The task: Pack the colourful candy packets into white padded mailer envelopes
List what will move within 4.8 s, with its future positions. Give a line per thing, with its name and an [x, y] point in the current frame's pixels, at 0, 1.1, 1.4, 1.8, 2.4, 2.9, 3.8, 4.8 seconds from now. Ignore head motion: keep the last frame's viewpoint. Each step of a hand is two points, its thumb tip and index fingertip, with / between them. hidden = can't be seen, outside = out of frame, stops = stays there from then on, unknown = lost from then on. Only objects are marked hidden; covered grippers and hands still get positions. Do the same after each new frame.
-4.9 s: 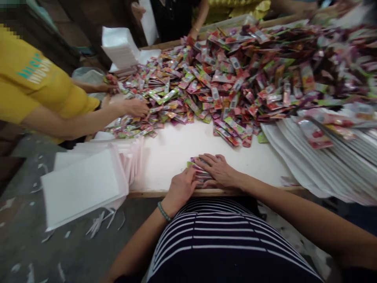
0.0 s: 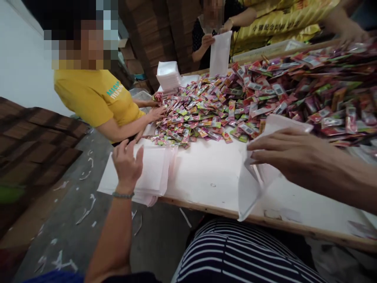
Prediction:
white padded mailer envelope: [268, 164] [209, 175] [206, 169] stops
white padded mailer envelope: [140, 169] [144, 161] stops
bunch of colourful candy packets: hidden hidden [262, 166] [269, 171] [264, 176] [265, 178] [266, 181] [267, 174]
left hand: [140, 150]/[138, 144] [196, 181]/[210, 176] [247, 174]/[260, 169] [264, 172]/[266, 171] [253, 175]/[259, 177] [256, 175]/[266, 170] [257, 179]/[268, 173] [264, 187]/[264, 158]
right hand: [277, 154]/[257, 165] [274, 160]/[272, 159] [272, 174]/[269, 174] [281, 144]/[276, 143] [270, 148]/[264, 142] [268, 177]/[260, 173] [259, 138]/[255, 133] [258, 130]/[250, 129]

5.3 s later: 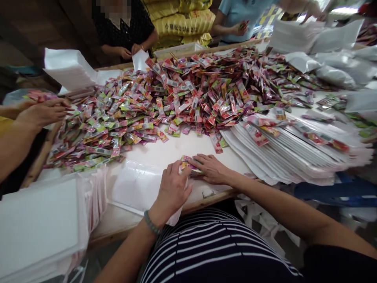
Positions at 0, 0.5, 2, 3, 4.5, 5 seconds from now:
white padded mailer envelope: [144, 189] [147, 190] [147, 172] [170, 157] [186, 157] [189, 159]
bunch of colourful candy packets: [190, 167] [199, 167] [149, 174] [164, 167] [184, 164] hidden
red candy packet: hidden hidden [188, 181] [154, 187] hidden hidden
left hand: [189, 184]/[189, 171] [156, 207]/[163, 199] [146, 189]/[137, 155] [160, 180]/[147, 141] [182, 192]/[173, 160] [183, 186]/[179, 162]
right hand: [196, 178]/[188, 162] [202, 175]/[192, 162] [195, 169]/[179, 164] [169, 167]/[147, 148] [188, 193]/[171, 164] [192, 171]/[189, 175]

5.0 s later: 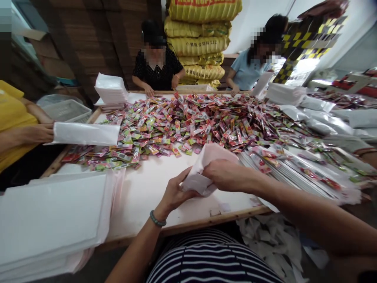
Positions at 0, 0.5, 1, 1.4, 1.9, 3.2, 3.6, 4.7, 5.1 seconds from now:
white padded mailer envelope: [206, 171] [215, 202] [210, 214] [211, 212] [209, 208] [208, 213] [207, 211] hidden hidden
left hand: [200, 194]/[197, 173] [209, 196]/[207, 195] [193, 175]/[193, 178] [193, 174]/[193, 173] [193, 177]/[188, 174] [178, 199]/[187, 192] [191, 190]/[186, 202] [182, 184]/[177, 186] [157, 156]/[149, 149]
right hand: [209, 181]/[206, 185] [217, 179]/[222, 182] [206, 177]/[210, 178] [209, 154]/[204, 156] [228, 190]/[225, 191] [228, 204]/[213, 195] [199, 202]/[192, 186] [304, 102]/[288, 108] [195, 146]/[193, 147]

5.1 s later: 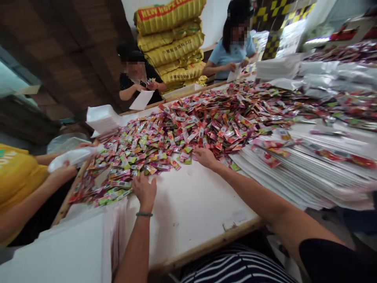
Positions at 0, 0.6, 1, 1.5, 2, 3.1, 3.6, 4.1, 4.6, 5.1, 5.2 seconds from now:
bunch of green, purple and orange candy packets: hidden hidden hidden [188, 208] [196, 229] [210, 225] [211, 229] [207, 228] stops
left hand: [155, 176]/[146, 171] [194, 205]/[194, 190] [169, 204]/[176, 190] [169, 207]/[172, 202] [192, 236]/[198, 225] [208, 239]/[207, 219] [197, 219]/[196, 215] [174, 195]/[170, 196] [172, 186]/[167, 185] [176, 202]/[177, 196] [192, 210]/[194, 205]
right hand: [192, 155]/[191, 156] [201, 177]/[194, 174] [196, 199]/[189, 199] [197, 191]/[197, 191] [189, 201]/[188, 201] [233, 192]/[226, 187] [214, 208]/[205, 208] [196, 184]/[196, 179] [205, 184]/[201, 180] [213, 178]/[220, 179] [213, 177]/[217, 177]

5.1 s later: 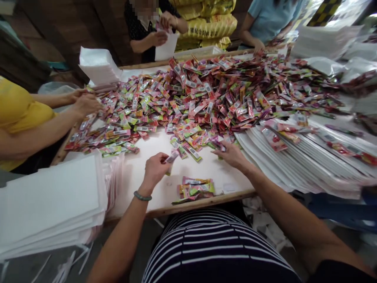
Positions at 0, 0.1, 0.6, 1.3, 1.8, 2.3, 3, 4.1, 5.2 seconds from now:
white padded mailer envelope: [52, 189] [52, 189] [52, 189] [57, 206] [53, 210] [164, 172] [160, 172] [162, 175] [181, 157]
bunch of green, purple and orange candy packets: [196, 189] [196, 189] [190, 185] [191, 186] [194, 180] [205, 168] [198, 173] [192, 180] [191, 149]
left hand: [171, 165]/[172, 160] [185, 174]/[188, 170] [186, 193]/[183, 175] [86, 199]/[75, 204] [90, 202]/[94, 196] [185, 174]/[186, 175] [187, 175]/[189, 177] [183, 174]/[184, 177] [162, 176]/[135, 156]
right hand: [212, 150]/[218, 152] [212, 149]/[216, 150] [192, 200]/[187, 175] [198, 191]/[189, 183] [199, 184]/[193, 177] [209, 174]/[207, 166] [195, 179]/[190, 174] [194, 182]/[190, 177] [180, 165]/[178, 145]

